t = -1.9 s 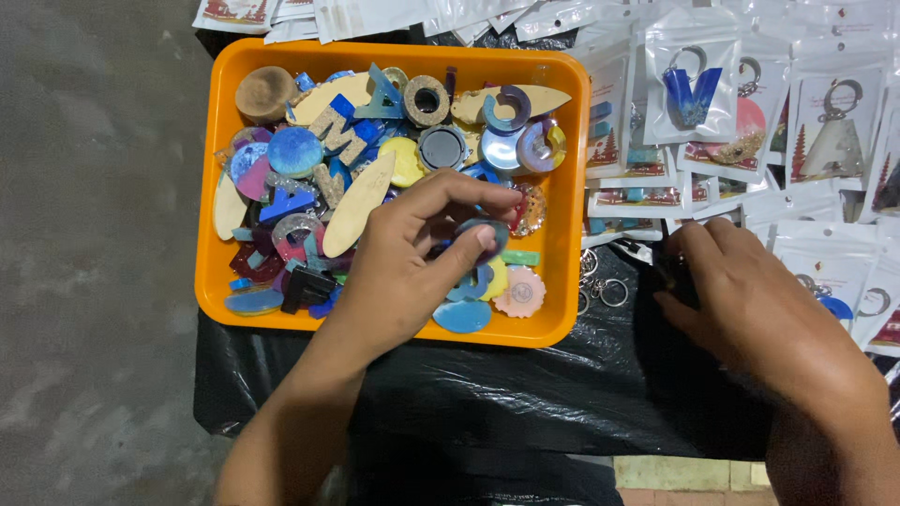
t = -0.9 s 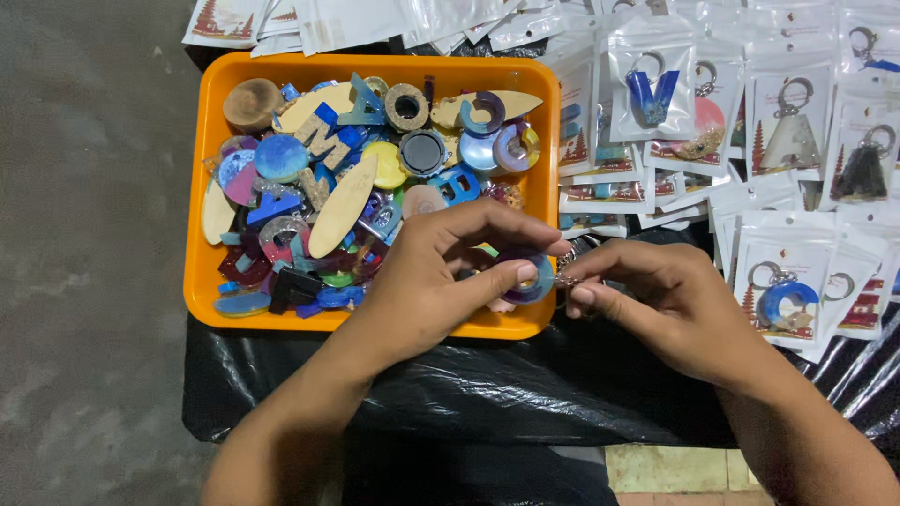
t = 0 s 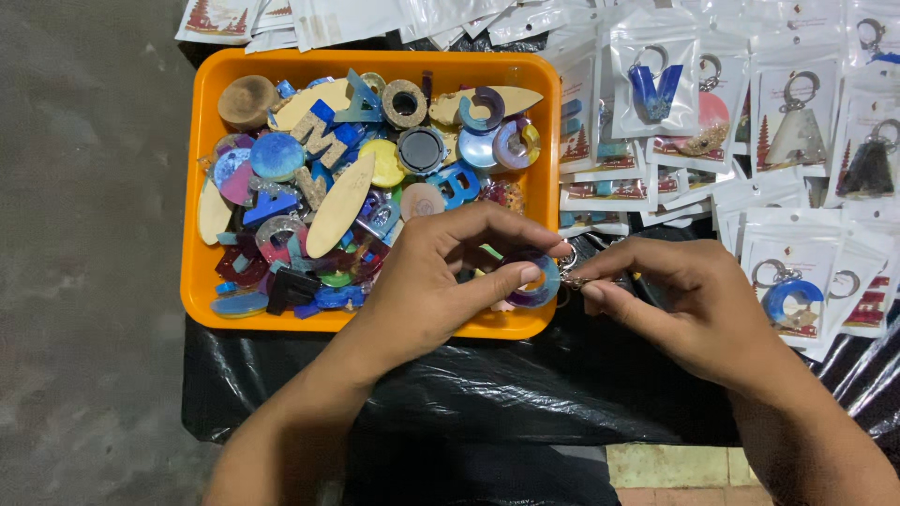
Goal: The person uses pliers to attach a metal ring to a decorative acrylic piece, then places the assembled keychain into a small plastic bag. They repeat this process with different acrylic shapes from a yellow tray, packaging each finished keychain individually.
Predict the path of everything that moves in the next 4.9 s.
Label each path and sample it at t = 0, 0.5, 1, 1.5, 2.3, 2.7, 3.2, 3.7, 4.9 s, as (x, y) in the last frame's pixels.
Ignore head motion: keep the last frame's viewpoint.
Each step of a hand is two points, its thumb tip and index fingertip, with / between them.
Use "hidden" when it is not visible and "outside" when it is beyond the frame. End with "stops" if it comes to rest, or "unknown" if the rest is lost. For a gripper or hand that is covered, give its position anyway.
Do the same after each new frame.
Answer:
purple and teal letter O keychain: (532, 280) (564, 286) (630, 241) (630, 234) (624, 234) (624, 226) (626, 238) (628, 249) (607, 228)
small white zip bag: hidden hidden hidden outside outside (367, 25) (560, 240) (550, 236) (538, 238)
left hand: (540, 272)/(554, 241) (556, 279)/(574, 245) (381, 40)/outside outside (278, 37)/outside (351, 117)/outside (501, 280)/(545, 176) (555, 301)/(552, 169) (552, 284)/(545, 186)
right hand: (589, 292)/(576, 283) (573, 295)/(577, 297) (629, 242)/(602, 225) (628, 231)/(602, 228) (622, 232)/(598, 228) (625, 233)/(598, 223) (586, 233)/(563, 207) (582, 234)/(602, 261) (616, 225)/(590, 201)

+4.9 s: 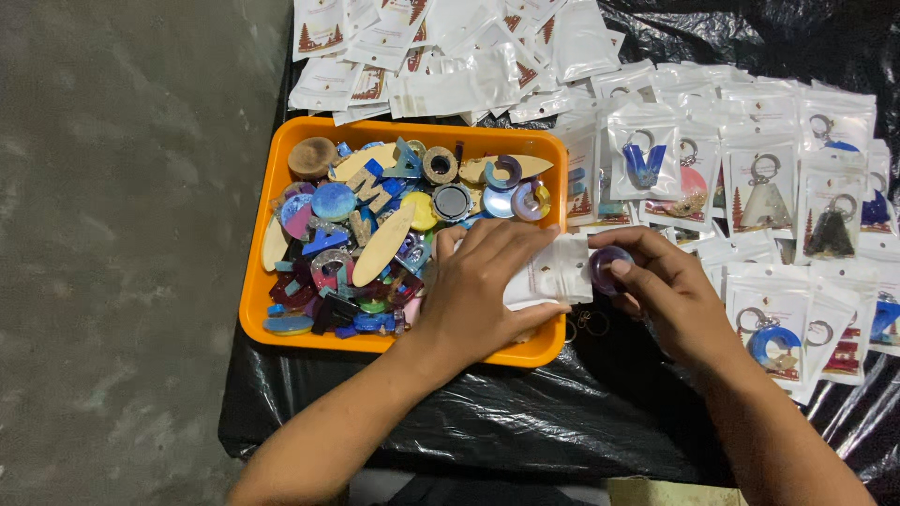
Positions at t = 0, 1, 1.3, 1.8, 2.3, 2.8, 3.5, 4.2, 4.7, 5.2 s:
purple and teal letter O keychain: (609, 268) (617, 258) (594, 271) (544, 278) (519, 288) (523, 292) (521, 290) (528, 285) (524, 282) (521, 275)
small white zip bag: (551, 273) (545, 275) (546, 284) (542, 281) (545, 282) (552, 284) (545, 291) (551, 287) (549, 277) (545, 270)
left hand: (563, 312)/(558, 231) (560, 324)/(552, 230) (565, 341)/(561, 240) (561, 332)/(556, 234) (556, 320)/(557, 239) (558, 323)/(565, 239) (555, 328)/(565, 248) (567, 334)/(566, 240) (566, 314)/(559, 236) (563, 312)/(550, 226)
right hand: (616, 267)/(594, 246) (639, 260)/(644, 265) (617, 282)/(612, 278) (612, 296)/(628, 258) (585, 312)/(577, 245) (559, 320)/(571, 231) (564, 318)/(550, 265) (599, 289)/(616, 251) (609, 278)/(621, 252) (599, 286)/(597, 275)

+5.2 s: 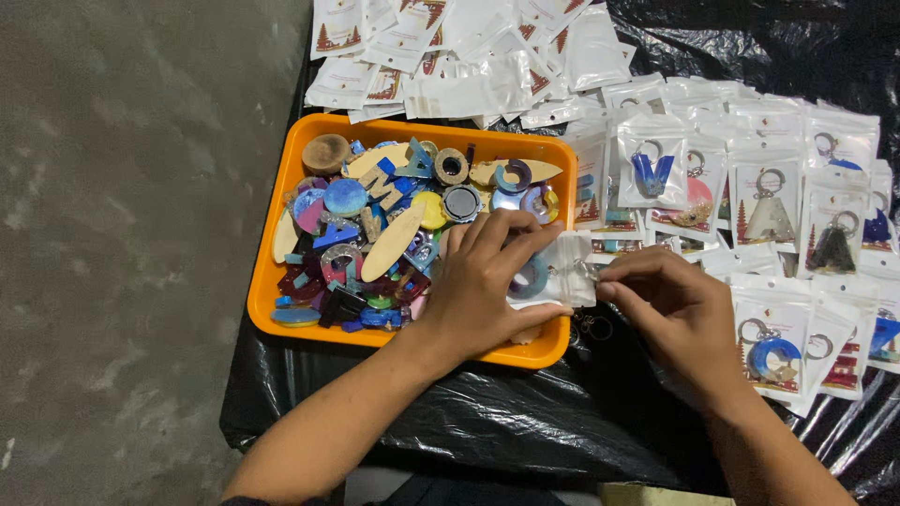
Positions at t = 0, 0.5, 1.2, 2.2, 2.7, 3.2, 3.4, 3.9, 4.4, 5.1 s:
purple and teal letter O keychain: (529, 275) (532, 282) (540, 292) (543, 297) (541, 294) (552, 291) (568, 294) (574, 294) (570, 295) (559, 316)
small white zip bag: (553, 271) (558, 279) (561, 289) (564, 293) (563, 290) (552, 302) (551, 304) (562, 313) (557, 311) (561, 319)
left hand: (568, 313)/(560, 228) (571, 321)/(566, 234) (578, 341)/(578, 240) (574, 349)/(577, 245) (574, 346)/(580, 247) (547, 289)/(550, 309) (560, 298)/(582, 291) (573, 308)/(568, 295) (557, 286)/(559, 278) (549, 337)/(556, 315)
right hand: (604, 288)/(604, 278) (618, 276)/(613, 266) (611, 286)/(621, 275) (654, 273)/(641, 250) (634, 297)/(628, 281) (617, 298)/(630, 276) (604, 301)/(613, 284) (593, 322)/(617, 298) (596, 322)/(618, 299) (612, 316)/(600, 286)

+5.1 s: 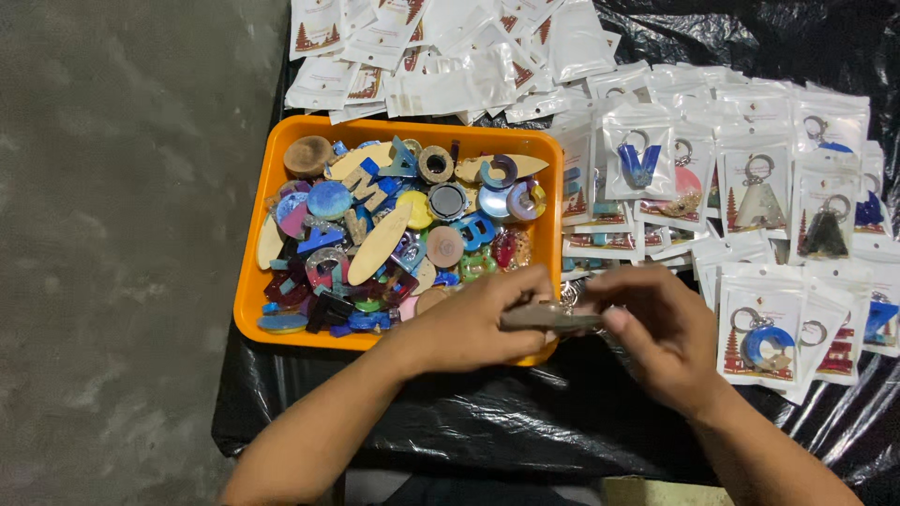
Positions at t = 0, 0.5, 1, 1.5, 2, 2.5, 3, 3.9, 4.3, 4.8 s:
purple and teal letter O keychain: (548, 317) (541, 332) (529, 314) (523, 302) (533, 312) (519, 300) (509, 276) (513, 275) (564, 306) (551, 342)
small white zip bag: (551, 319) (557, 339) (550, 318) (542, 302) (550, 311) (541, 297) (541, 282) (556, 266) (586, 275) (562, 306)
left hand: (540, 338)/(546, 315) (590, 404)/(561, 297) (579, 395)/(561, 269) (575, 362)/(566, 270) (570, 357)/(574, 272) (534, 372)/(550, 253) (529, 327)/(527, 234) (546, 318)/(535, 233) (563, 311)/(551, 281) (552, 279)/(559, 244)
right hand: (603, 314)/(590, 284) (596, 337)/(594, 305) (624, 308)/(624, 313) (598, 313)/(591, 309) (565, 312)/(551, 316) (566, 305)/(524, 287) (594, 295)/(542, 284) (631, 273)/(596, 265) (621, 259)/(624, 241) (573, 273)/(566, 275)

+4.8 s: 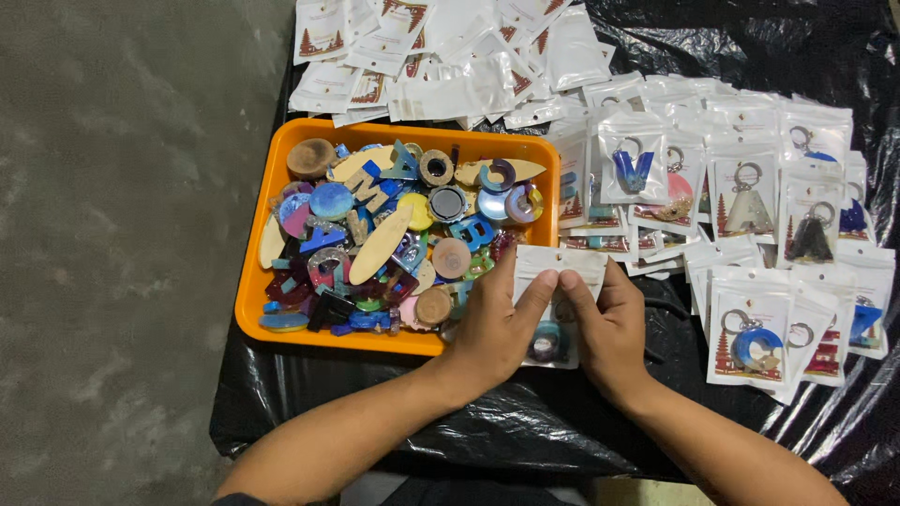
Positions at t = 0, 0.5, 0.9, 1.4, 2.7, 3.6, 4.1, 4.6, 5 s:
purple and teal letter O keychain: (546, 340) (540, 338) (709, 233) (740, 235) stops
small white zip bag: (557, 305) (549, 301) (726, 197) (739, 212) stops
wooden surfboard piece: (381, 246) (381, 246) (381, 246) (381, 246) (381, 246) (361, 225) (341, 202) (315, 191) (318, 186)
yellow disc: (415, 211) (415, 211) (415, 211) (415, 211) (415, 211) (415, 211) (412, 215) (406, 216) (453, 272)
left hand: (547, 278)/(554, 244) (515, 268)/(532, 247) (460, 212)/(466, 207) (439, 272)/(460, 265) (397, 267)/(396, 203) (355, 255)/(352, 241) (345, 226)/(326, 211) (333, 204)/(309, 193) (336, 205)/(309, 195)
right hand: (567, 272)/(560, 274) (584, 276)/(558, 260) (757, 197)/(850, 151) (723, 215)/(736, 173) (457, 264)/(408, 235) (482, 257)/(470, 243) (460, 214)/(431, 201) (434, 252)/(382, 203) (451, 249)/(441, 246)

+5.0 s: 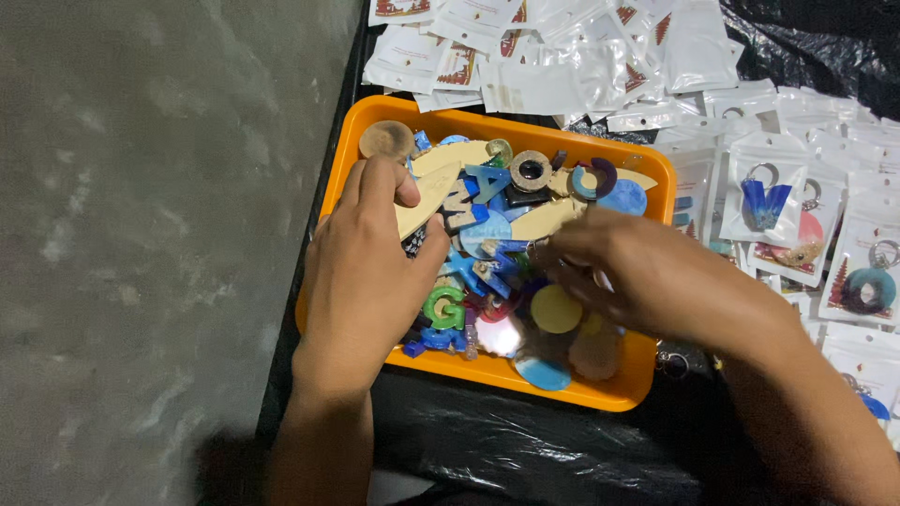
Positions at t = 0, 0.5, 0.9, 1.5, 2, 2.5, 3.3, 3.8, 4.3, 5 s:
wooden surfboard piece: (425, 200) (412, 194) (400, 191) (393, 191) (391, 188) (339, 164) (342, 164) (277, 143) (256, 148) (264, 152)
wooden surfboard piece: (457, 155) (457, 155) (457, 155) (457, 155) (457, 155) (475, 175) (497, 160) (437, 163) (437, 163) hidden
yellow disc: (555, 308) (544, 351) stops
left hand: (433, 217)/(407, 205) (422, 213)/(394, 198) (412, 210)/(382, 194) (405, 207)/(375, 193) (405, 205)/(369, 186) (359, 184)/(316, 173) (364, 183)/(320, 173) (303, 165)/(259, 158) (286, 170)/(236, 166) (293, 168)/(244, 168)
right hand: (553, 279)/(536, 271) (570, 257)/(585, 281) (523, 273)/(472, 259) (589, 282)/(582, 286) (523, 255)/(484, 262) (502, 294)/(445, 250) (480, 290)/(475, 262) (387, 212)/(359, 168) (499, 326)/(450, 280) (402, 204)/(386, 186)

